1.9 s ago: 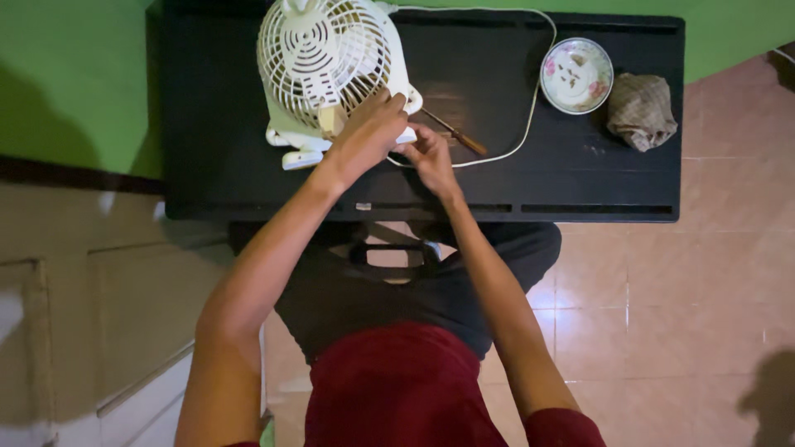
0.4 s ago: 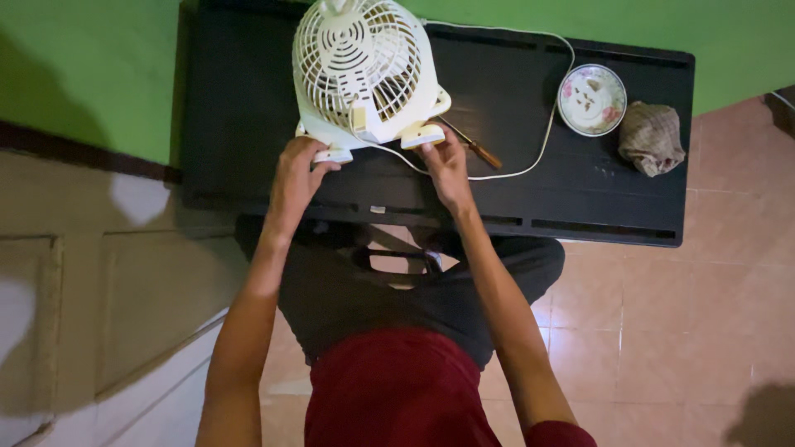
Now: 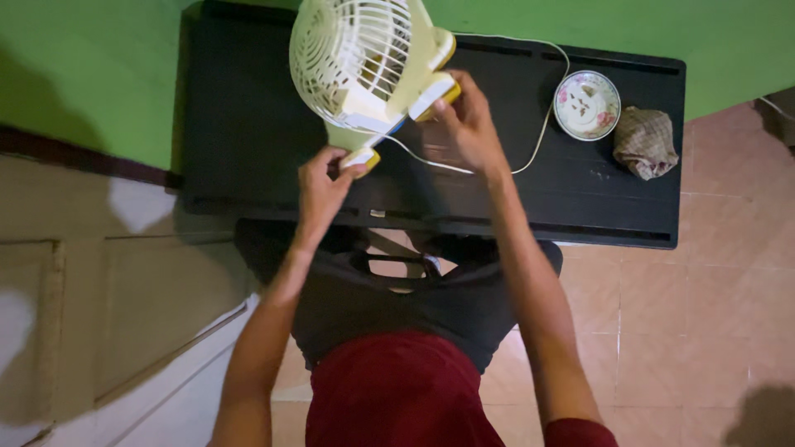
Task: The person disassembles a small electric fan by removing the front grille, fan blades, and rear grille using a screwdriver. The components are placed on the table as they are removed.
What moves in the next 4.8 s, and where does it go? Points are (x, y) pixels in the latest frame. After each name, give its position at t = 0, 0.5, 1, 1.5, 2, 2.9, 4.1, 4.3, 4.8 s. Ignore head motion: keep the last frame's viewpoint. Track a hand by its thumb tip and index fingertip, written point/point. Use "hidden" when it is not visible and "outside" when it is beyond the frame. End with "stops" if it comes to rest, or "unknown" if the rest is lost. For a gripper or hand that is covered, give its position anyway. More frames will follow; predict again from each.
white fan rear housing with motor and cord: (363, 68) (327, 95) (334, 83) (344, 86) (332, 78) stops
yellow front grille: (442, 89) (371, 53) (388, 24) (534, 56) (508, 76) (478, 66) (465, 87) stops
wooden-handled screwdriver: (462, 140) (462, 140) (462, 140) (462, 140) (462, 140) (462, 140) (534, 188) (545, 182) (559, 185)
left hand: (362, 167)/(353, 155) (401, 164)/(397, 147) (398, 164)/(403, 150) (396, 165)/(401, 153) (373, 167)/(379, 158) (365, 172)/(372, 167) (380, 184)/(392, 179) (401, 187)/(424, 188) (536, 200)/(542, 167)
right hand: (430, 98)/(431, 75) (329, 88)/(315, 52) (364, 76)/(342, 45) (617, 77)/(627, 59) (564, 149)/(569, 135) (527, 127)/(524, 119) (555, 200)/(557, 192) (569, 193)/(576, 183) (521, 157)/(489, 140)

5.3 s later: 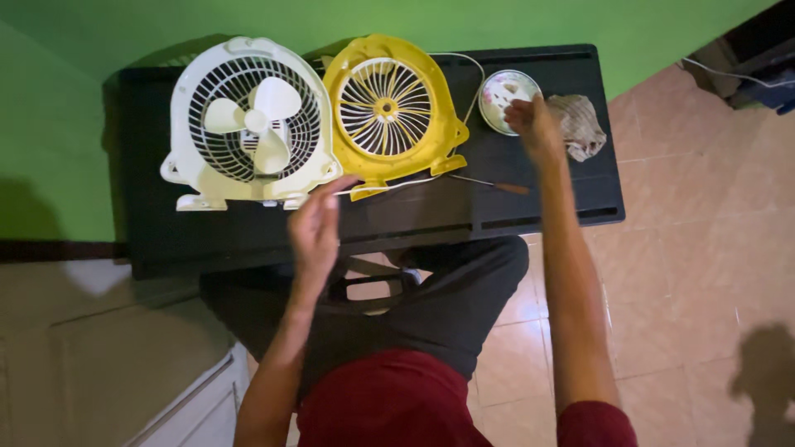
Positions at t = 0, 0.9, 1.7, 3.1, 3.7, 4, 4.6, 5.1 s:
white fan rear housing with motor and cord: (252, 124) (252, 124) (236, 119) (227, 126) (231, 134) (248, 124) (251, 137) (253, 138)
left hand: (333, 196)/(347, 182) (171, 227)/(191, 207) (182, 216)/(198, 200) (308, 207)/(302, 190) (278, 200)/(270, 192) (243, 158)/(215, 115) (264, 166)/(232, 99) (271, 173)/(232, 109)
right hand: (534, 96)/(512, 103) (330, 184)/(320, 166) (217, 218)/(190, 197) (440, 153)/(446, 156) (379, 124)/(374, 95) (254, 151)/(245, 101) (263, 154)/(265, 120) (265, 151)/(273, 126)

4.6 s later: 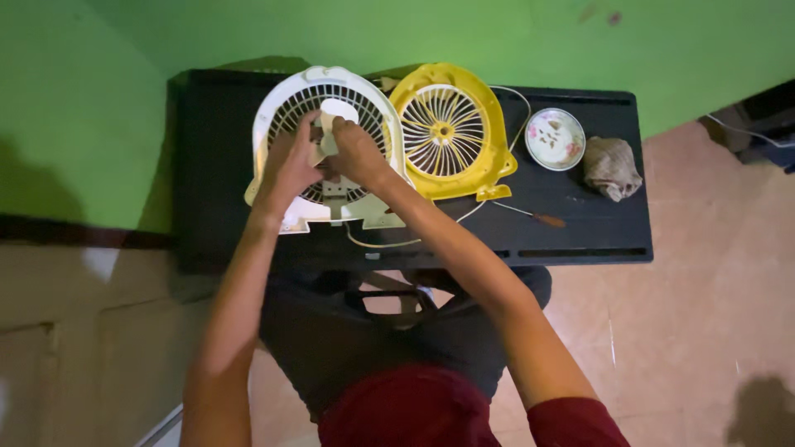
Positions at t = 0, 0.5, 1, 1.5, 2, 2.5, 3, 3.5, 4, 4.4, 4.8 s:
white fan rear housing with motor and cord: (328, 147) (330, 148) (333, 145) (340, 144) (340, 143) (334, 143) (330, 143) (307, 148) (300, 170) (351, 166) (393, 155)
yellow front grille: (445, 132) (445, 132) (445, 132) (445, 132) (445, 132) (445, 132) (445, 132) (445, 132) (436, 122) (500, 52) (451, 8)
white three-blade fan propeller: (332, 127) (331, 131) (450, 89) (609, 148) (611, 192) (603, 189) stops
wooden-handled screwdriver: (532, 215) (532, 215) (532, 215) (532, 215) (532, 215) (532, 215) (525, 212) (532, 200) (518, 119) (615, 92) (588, 44)
crumpled checked cloth: (611, 168) (611, 168) (611, 168) (612, 121) (608, 111) stops
left hand: (335, 175)/(319, 110) (340, 182)/(318, 119) (351, 188)/(337, 121) (359, 187)/(351, 135) (358, 176)/(352, 141) (351, 185)/(337, 122) (313, 110)/(280, 74) (253, 141)/(250, 138) (242, 161)/(239, 155) (303, 133)/(299, 130) (337, 72)/(328, 41)
right hand: (331, 163)/(338, 132) (331, 160)/(343, 138) (450, 127)/(467, 88) (600, 162)/(618, 150) (605, 204)/(618, 193) (560, 209)/(574, 192) (540, 218)/(544, 209) (520, 214)/(524, 218) (498, 140)/(511, 141) (572, 96)/(573, 118) (544, 36)/(541, 59)

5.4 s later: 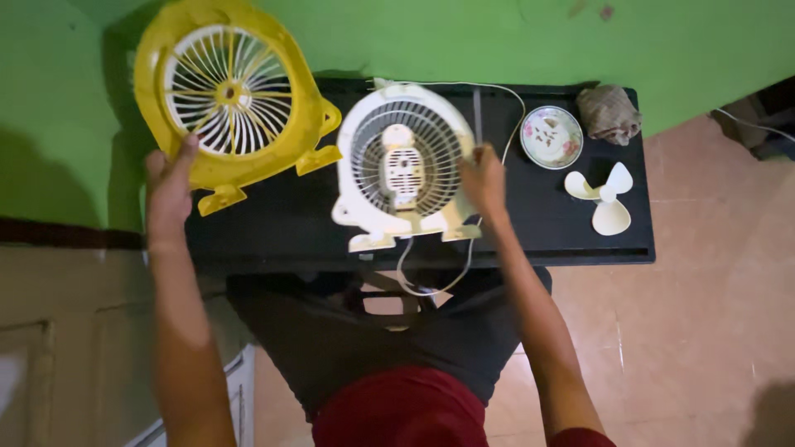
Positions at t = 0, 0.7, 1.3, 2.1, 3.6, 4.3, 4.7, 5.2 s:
white fan rear housing with motor and cord: (405, 161) (432, 156) (431, 173) (429, 196) (429, 211) (430, 208) (427, 208) (423, 206)
yellow front grille: (230, 96) (275, 141) stops
wooden-handled screwdriver: (478, 130) (489, 121) (474, 121) (506, 120) (482, 216) (455, 202) (455, 196) (461, 204)
left hand: (197, 137)/(199, 136) (238, 163)/(225, 177) (398, 131)/(384, 113) (375, 196)/(363, 181) (435, 233)/(444, 186) (438, 233)/(443, 185) (434, 236)/(441, 188) (431, 232)/(438, 185)
right hand: (461, 161)/(474, 156) (486, 146)/(499, 143) (472, 132)/(487, 121) (504, 150)/(512, 135) (494, 219)/(508, 222) (477, 220)/(474, 216) (469, 209)/(474, 205) (474, 216)/(475, 208)

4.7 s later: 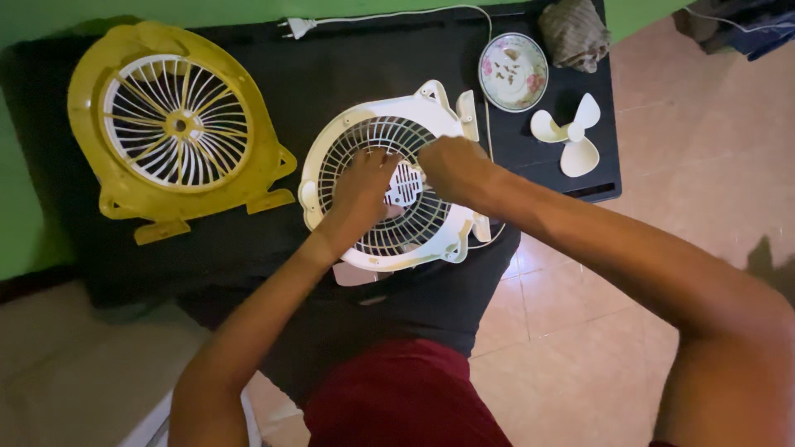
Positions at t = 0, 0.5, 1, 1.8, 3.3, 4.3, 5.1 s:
wooden-handled screwdriver: (416, 159) (422, 164) (416, 166) (427, 165) (432, 168) (435, 171) (436, 174)
left hand: (398, 215)/(399, 157) (394, 211)/(395, 155) (398, 213)/(397, 155) (430, 178)/(434, 171) (422, 166)/(426, 178) (428, 174)/(426, 188) (429, 177)/(441, 170)
right hand: (435, 179)/(439, 172) (440, 185)/(441, 175) (444, 186)/(440, 183) (447, 176)/(428, 170) (460, 186)/(462, 179) (438, 181)/(465, 178) (458, 185)/(454, 180)

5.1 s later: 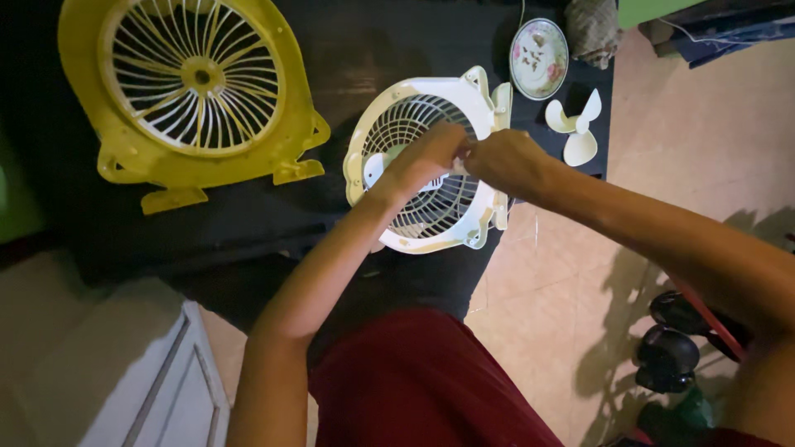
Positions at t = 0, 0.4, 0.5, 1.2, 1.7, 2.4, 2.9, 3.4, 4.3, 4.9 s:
left hand: (460, 156)/(471, 150) (461, 152)/(456, 159) (463, 153)/(462, 156) (462, 160)/(456, 168) (461, 158)/(456, 163) (465, 159)/(464, 165) (467, 156)/(463, 163) (453, 156)/(450, 162) (463, 152)/(457, 163) (459, 155)/(461, 159)
right hand: (485, 167)/(480, 160) (459, 164)/(479, 176) (465, 168)/(481, 177) (465, 171)/(466, 167) (472, 167)/(489, 172) (472, 167)/(484, 168) (490, 172)/(492, 173) (472, 170)/(492, 187) (493, 175)/(482, 167) (473, 174)/(479, 169)

